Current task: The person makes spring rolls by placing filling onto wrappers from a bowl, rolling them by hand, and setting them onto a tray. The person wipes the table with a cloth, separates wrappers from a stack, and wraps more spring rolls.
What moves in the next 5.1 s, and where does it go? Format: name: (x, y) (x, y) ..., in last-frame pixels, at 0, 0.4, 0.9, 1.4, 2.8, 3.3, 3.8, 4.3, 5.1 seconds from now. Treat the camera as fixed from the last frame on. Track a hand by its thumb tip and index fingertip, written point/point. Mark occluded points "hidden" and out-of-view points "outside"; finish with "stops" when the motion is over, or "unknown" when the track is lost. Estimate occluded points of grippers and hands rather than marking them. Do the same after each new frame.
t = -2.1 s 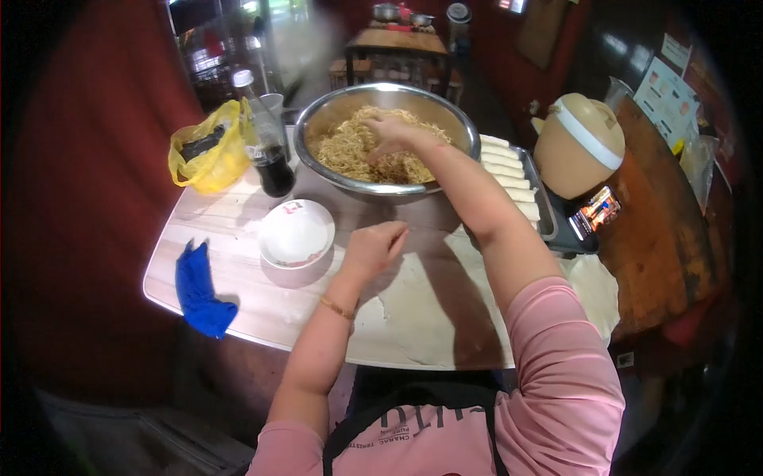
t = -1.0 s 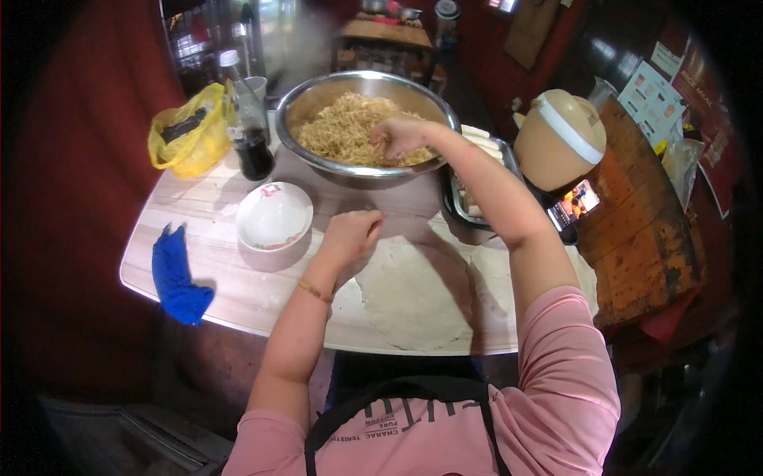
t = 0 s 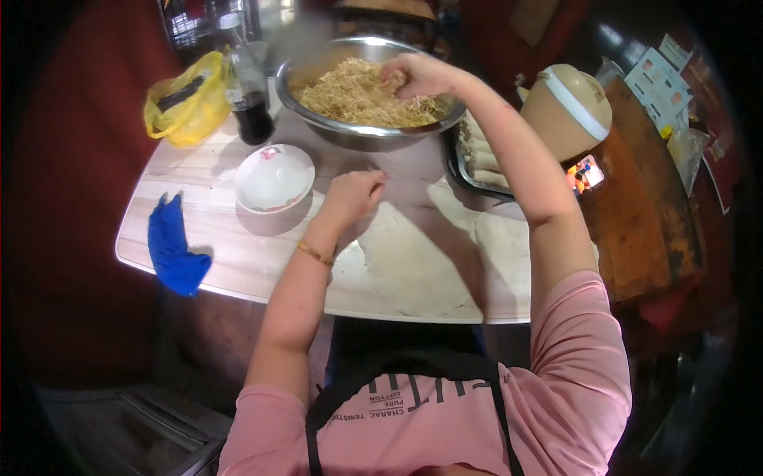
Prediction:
handful of shredded filling: (396, 81) (424, 171) (426, 239) (425, 239) (427, 242) (419, 244) (433, 242) (427, 241) (435, 241)
left hand: (382, 184)/(383, 178) (382, 185)/(383, 173) (424, 232)/(417, 206) (430, 248)/(428, 222) (427, 253)/(431, 226) (419, 252)/(422, 216) (435, 258)/(438, 213) (437, 256)/(438, 216) (443, 253)/(447, 219)
right hand: (401, 94)/(385, 79) (434, 184)/(410, 168) (438, 252)/(421, 224) (443, 247)/(438, 231) (441, 254)/(434, 228) (433, 253)/(426, 230) (450, 255)/(443, 220) (452, 254)/(442, 230) (457, 252)/(453, 230)

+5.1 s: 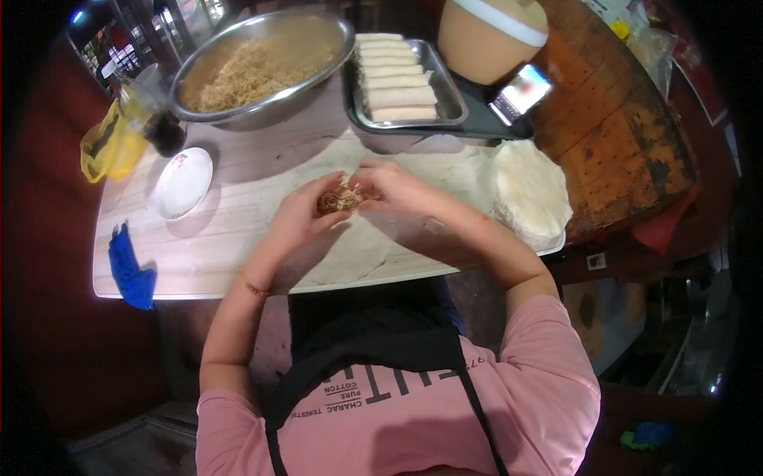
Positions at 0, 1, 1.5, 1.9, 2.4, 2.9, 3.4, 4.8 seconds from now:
spring roll wrapper: (348, 228) (348, 228) (332, 221) (331, 223) (336, 223) (335, 222) (333, 223) (325, 203)
handful of shredded filling: (342, 199) (328, 206) (328, 206) (328, 206) (333, 203) (333, 204) (331, 205) hidden
left hand: (344, 211)/(341, 174) (268, 201)/(256, 174) (267, 190)/(260, 189) (266, 206)/(272, 206) (295, 218)/(301, 205) (311, 224)/(309, 194) (296, 235)/(301, 227) (307, 192)/(302, 186)
right hand: (361, 206)/(352, 183) (365, 161)/(367, 148) (360, 157)/(369, 152) (368, 165)/(368, 172) (358, 194)/(348, 185) (353, 212)/(340, 188) (366, 230)/(362, 212) (334, 187)/(331, 175)

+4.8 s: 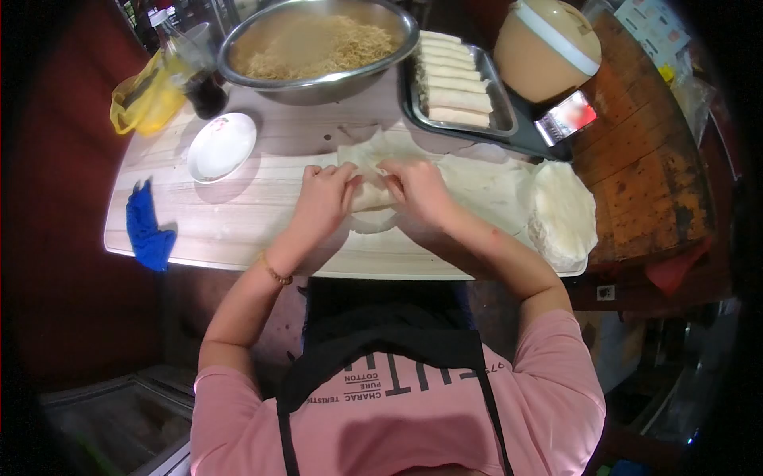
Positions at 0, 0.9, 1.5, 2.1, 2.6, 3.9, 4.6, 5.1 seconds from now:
spring roll wrapper: (372, 190) (369, 187) (373, 181) (369, 180) (377, 178) (368, 166) (365, 156) (359, 143)
left hand: (357, 177)/(352, 170) (354, 189)/(346, 160) (368, 179)/(368, 174) (363, 168)/(354, 173) (367, 192)/(371, 176) (360, 170)/(355, 159) (359, 160)/(354, 150) (356, 156)/(341, 136)
right hand: (384, 176)/(382, 164) (382, 203)/(383, 173) (385, 181)/(386, 173) (374, 167)/(379, 166) (373, 168)/(378, 155) (386, 167)/(388, 156) (386, 172)/(381, 155) (364, 157)/(366, 125)

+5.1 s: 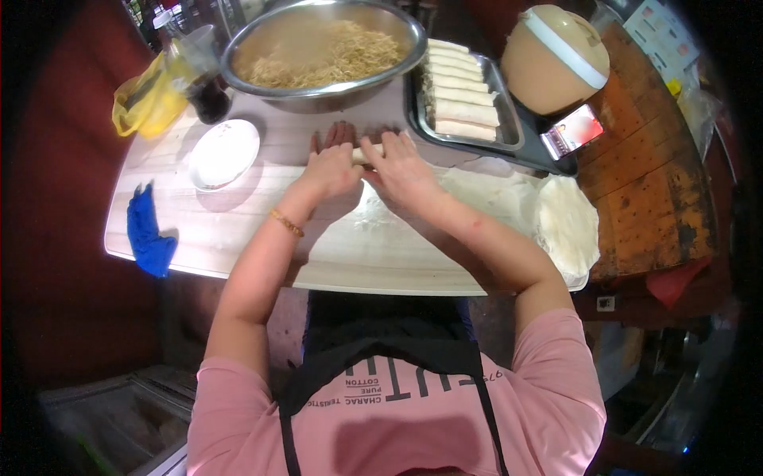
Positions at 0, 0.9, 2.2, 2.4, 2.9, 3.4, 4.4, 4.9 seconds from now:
spring roll wrapper: (364, 155) (213, 147) (357, 193) (377, 227) (384, 260) (383, 231) (383, 230) (389, 250)
left hand: (360, 168)/(345, 146) (235, 226)/(226, 212) (324, 218)/(329, 198) (370, 226)/(373, 205) (372, 258)/(380, 240) (375, 230)/(372, 208) (377, 213)/(374, 205) (382, 234)/(383, 223)
right hand: (369, 170)/(371, 137) (216, 156)/(230, 138) (370, 201)/(377, 186) (379, 239)/(386, 223) (391, 274)/(390, 239) (388, 249)/(393, 208) (398, 230)/(393, 218) (406, 244)/(402, 231)

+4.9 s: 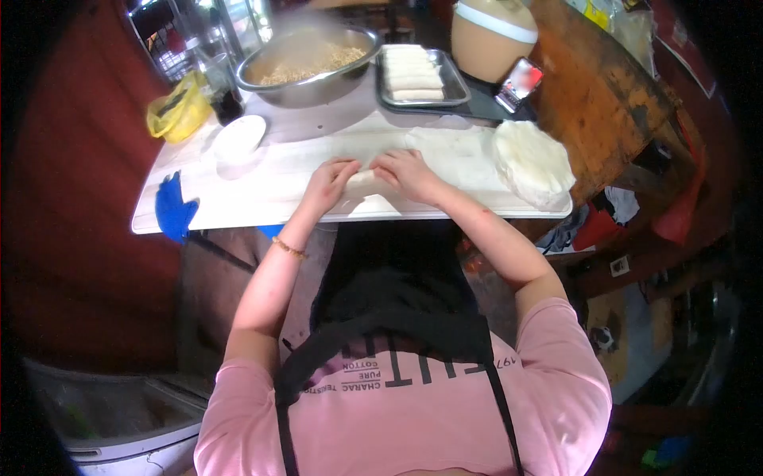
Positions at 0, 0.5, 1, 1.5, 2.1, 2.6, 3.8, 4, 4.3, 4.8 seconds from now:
spring roll wrapper: (364, 181) (352, 162) (351, 126) (401, 42) stops
left hand: (356, 168)/(357, 164) (342, 169)/(342, 138) (332, 97)/(324, 77) (344, 116)/(344, 93) (343, 122)/(340, 99) (339, 121)/(334, 104) (323, 122)/(309, 111) (369, 134)/(359, 112) (375, 154)/(363, 115) (184, 190)/(175, 181)
right hand: (376, 173)/(373, 166) (368, 171)/(361, 157) (374, 133)/(368, 122) (411, 38)/(406, 37) (408, 46)/(403, 45) (406, 47)/(400, 35) (527, 160)/(526, 161) stops

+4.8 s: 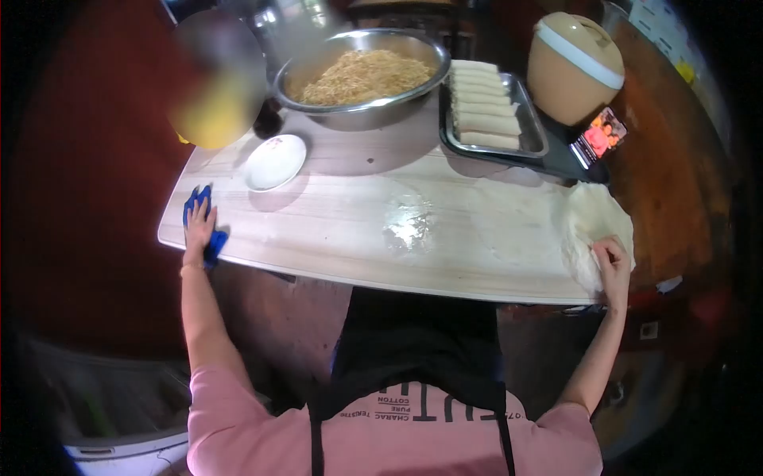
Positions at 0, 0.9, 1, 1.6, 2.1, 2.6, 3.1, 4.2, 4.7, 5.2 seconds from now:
blue cloth: (204, 224) (410, 222) (409, 213) (264, 238) (210, 216) stops
thin white wrapper sheet: (598, 226) (598, 226) (600, 224) (601, 226) (606, 225) (609, 224) (634, 211) (562, 169) (494, 197) (511, 225)
left hand: (214, 206)/(205, 194) (447, 212)/(454, 184) (441, 197)/(443, 171) (266, 217)/(259, 202) (215, 193)/(206, 185) (385, 152)/(406, 125) (575, 273)/(592, 256) (516, 158)/(508, 137) (476, 176)/(461, 162) (503, 193)/(496, 188)
right hand: (596, 245)/(597, 248) (595, 242)/(596, 247) (595, 242)/(596, 247) (594, 247)/(594, 245) (585, 246)/(592, 242) (594, 232)/(599, 235) (655, 192)/(656, 195) (594, 128)/(596, 132) (649, 164)/(650, 160) (538, 190)/(532, 149)

